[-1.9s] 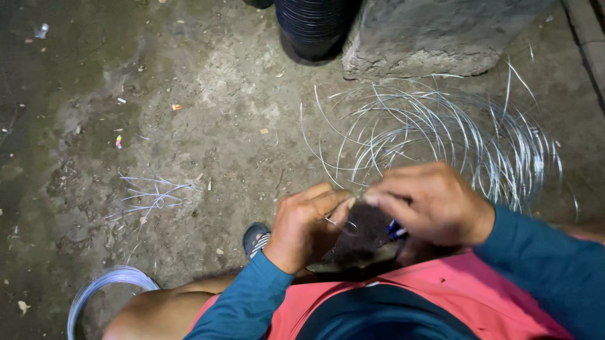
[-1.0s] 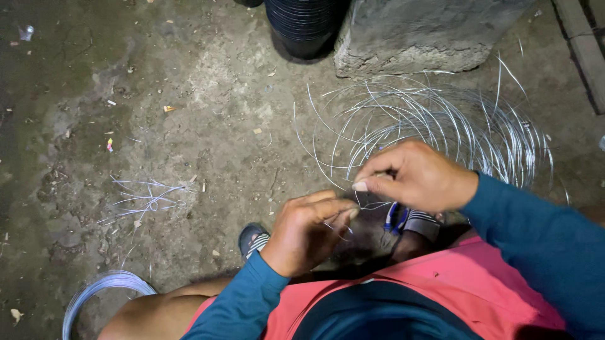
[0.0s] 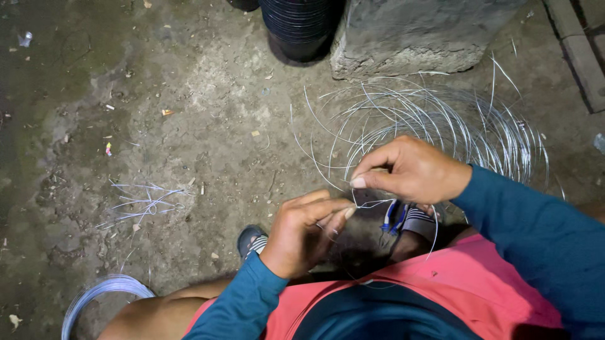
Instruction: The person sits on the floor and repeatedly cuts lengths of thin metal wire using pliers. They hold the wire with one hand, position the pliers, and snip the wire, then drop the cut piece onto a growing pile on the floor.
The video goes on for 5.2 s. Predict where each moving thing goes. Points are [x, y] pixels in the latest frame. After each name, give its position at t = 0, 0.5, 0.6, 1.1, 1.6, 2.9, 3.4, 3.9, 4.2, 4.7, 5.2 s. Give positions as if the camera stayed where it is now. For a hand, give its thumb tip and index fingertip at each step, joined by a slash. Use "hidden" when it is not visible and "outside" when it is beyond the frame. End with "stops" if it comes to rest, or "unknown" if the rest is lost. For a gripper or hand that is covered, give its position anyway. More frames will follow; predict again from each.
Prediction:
bunch of thin wire strands: [357, 204] [335, 196] [336, 196] [328, 183] [309, 171] [259, 112] [326, 114] [345, 135] [351, 157] [340, 158] [340, 158]
left hand: [344, 216]/[350, 205] [328, 191]/[326, 186] [329, 192]/[327, 184] [325, 178]/[327, 174] [283, 155]/[285, 149] [132, 162]/[139, 145] [228, 142]/[243, 138] [274, 158]/[290, 153] [292, 166]/[294, 172] [290, 160]/[307, 162] [321, 179]/[325, 177]
right hand: [362, 183]/[358, 182] [349, 208]/[342, 204] [348, 209]/[340, 203] [338, 196]/[333, 195] [337, 190]/[325, 190] [571, 74]/[569, 68] [450, 133]/[431, 117] [432, 140]/[414, 133] [420, 164]/[404, 143] [400, 164]/[388, 153] [377, 171]/[367, 161]

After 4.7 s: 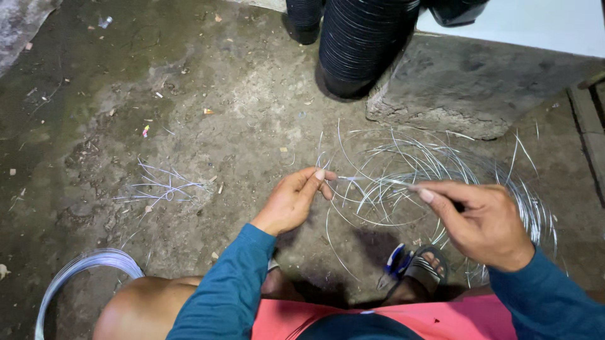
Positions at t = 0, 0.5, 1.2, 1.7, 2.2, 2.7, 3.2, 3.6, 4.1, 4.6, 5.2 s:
bunch of thin wire strands: [371, 179] [369, 180] [368, 177] [376, 183] [311, 183] [296, 197] [279, 192] [285, 196] [286, 202] [288, 192] [326, 177]
left hand: [323, 172]/[335, 177] [349, 194]/[350, 195] [339, 177]/[356, 186] [367, 197]/[364, 183] [301, 178]/[305, 177] [254, 156]/[265, 148] [217, 145]/[228, 135] [220, 144]/[228, 134] [219, 141]/[231, 138] [223, 147]/[234, 142] [361, 206]/[354, 191]
right hand: [427, 195]/[418, 183] [400, 199]/[392, 188] [403, 193]/[392, 188] [392, 194]/[390, 183] [355, 234]/[352, 225] [360, 247]/[354, 245] [364, 253]/[360, 250] [365, 255]/[361, 250] [359, 257]/[359, 246] [359, 228]/[353, 220] [390, 203]/[386, 203]

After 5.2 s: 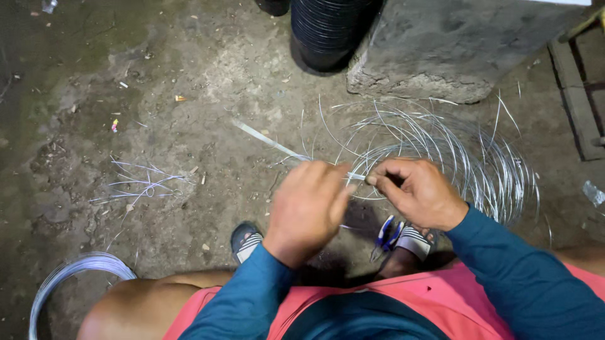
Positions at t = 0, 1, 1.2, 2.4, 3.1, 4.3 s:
bunch of thin wire strands: [307, 159] [373, 189] [372, 189] [356, 193] [365, 198] [377, 206]
left hand: [344, 187]/[336, 171] [366, 199]/[369, 194] [362, 199]/[364, 196] [350, 193]/[351, 184] [356, 198]/[359, 190] [365, 212]/[370, 204]
right hand: [376, 180]/[373, 180] [390, 189]/[381, 183] [390, 190]/[383, 182] [372, 219]/[372, 211] [378, 230]/[372, 219] [376, 188]/[369, 189]

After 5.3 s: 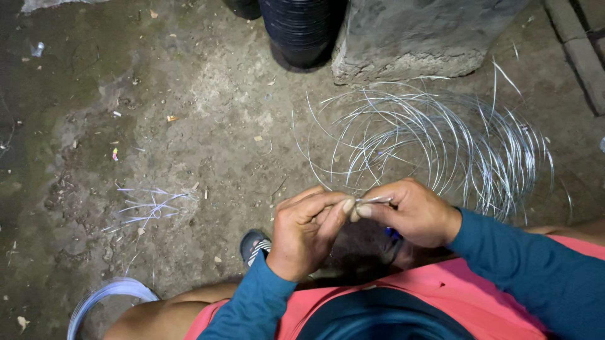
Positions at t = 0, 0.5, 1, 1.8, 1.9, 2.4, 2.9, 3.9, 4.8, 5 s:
bunch of thin wire strands: [359, 201] [354, 197] [364, 199] [368, 202] [356, 198] [348, 187] [327, 175] [371, 149] [288, 192] [253, 179]
left hand: [348, 205]/[350, 199] [344, 199]/[347, 192] [353, 203]/[356, 196] [356, 209]/[357, 203] [350, 202]/[352, 196] [342, 193]/[341, 182] [320, 166]/[323, 167] [307, 187]/[299, 190] [285, 173]/[300, 177] [221, 149]/[240, 160]
right hand: [365, 211]/[357, 214] [370, 211]/[358, 208] [362, 198]/[357, 203] [367, 191]/[363, 198] [358, 198]/[355, 207] [354, 203]/[348, 201] [338, 193]/[333, 191] [459, 95]/[456, 105] [312, 202]/[303, 189] [403, 91]/[397, 94]

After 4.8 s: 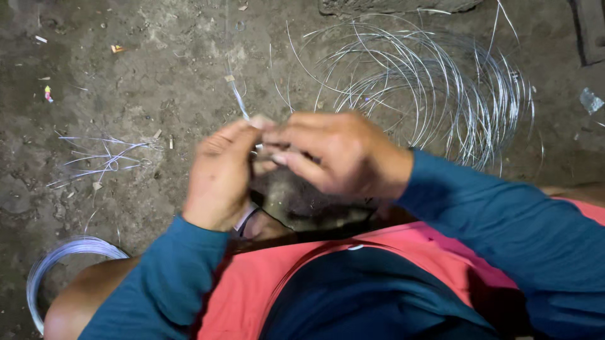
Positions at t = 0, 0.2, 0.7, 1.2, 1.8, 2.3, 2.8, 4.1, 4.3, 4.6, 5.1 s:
bunch of thin wire strands: [257, 144] [213, 127] [203, 112] [191, 126] [240, 119] [298, 79] [305, 92] [335, 115] [338, 62] [319, 53] [335, 73]
blue and white pliers: [379, 183] [379, 183] [363, 184] [345, 159] [340, 128] [333, 175] [323, 181] [319, 174] [323, 165] [330, 162] [332, 165]
left hand: [254, 120]/[271, 125] [167, 85]/[195, 102] [161, 79]/[177, 96] [167, 96]/[169, 111] [219, 124]/[239, 116] [245, 133]/[251, 131] [256, 141]/[261, 140] [286, 158]/[280, 153] [278, 148]/[274, 145] [275, 146]/[275, 144] [282, 155]/[285, 153]
right hand: [287, 156]/[276, 140] [402, 17]/[393, 23] [363, 177]/[362, 172] [351, 157]/[351, 150] [352, 139]/[327, 127] [323, 202]/[319, 181] [320, 197]/[312, 199] [315, 181]/[316, 195] [319, 180]/[318, 187] [327, 184]/[324, 175] [326, 186]/[332, 175]

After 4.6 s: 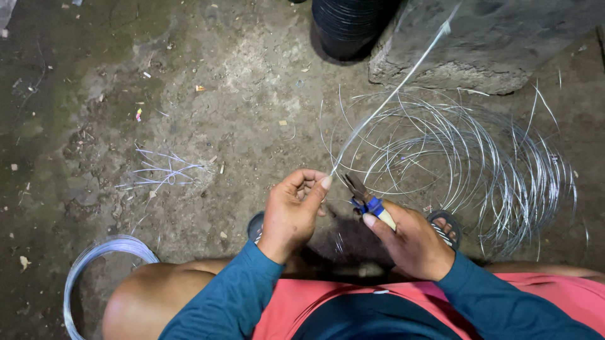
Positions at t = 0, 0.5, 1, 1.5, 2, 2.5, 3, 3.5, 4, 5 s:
bunch of thin wire strands: [378, 111] [391, 128] [390, 131] [395, 140] [396, 141] [394, 134] [404, 134] [417, 140] [414, 139] [393, 123]
blue and white pliers: [372, 205] [372, 208] [372, 212] [372, 215] [371, 215] [366, 214] [370, 218] [374, 218] [373, 216] [368, 197]
left hand: [328, 181]/[327, 180] [335, 190]/[337, 189] [332, 189]/[335, 190] [331, 191]/[336, 194] [331, 193]/[334, 197] [329, 191]/[335, 195] [331, 195]/[336, 201] [335, 196]/[345, 207] [335, 199]/[345, 207] [332, 194]/[351, 189]
right hand: [370, 223]/[367, 215] [369, 225]/[374, 216] [369, 228]/[379, 224] [368, 229]/[379, 222] [367, 229]/[372, 218] [362, 228]/[362, 211] [363, 229]/[364, 212] [369, 228]/[366, 211] [368, 228]/[370, 215] [369, 207]/[377, 203]

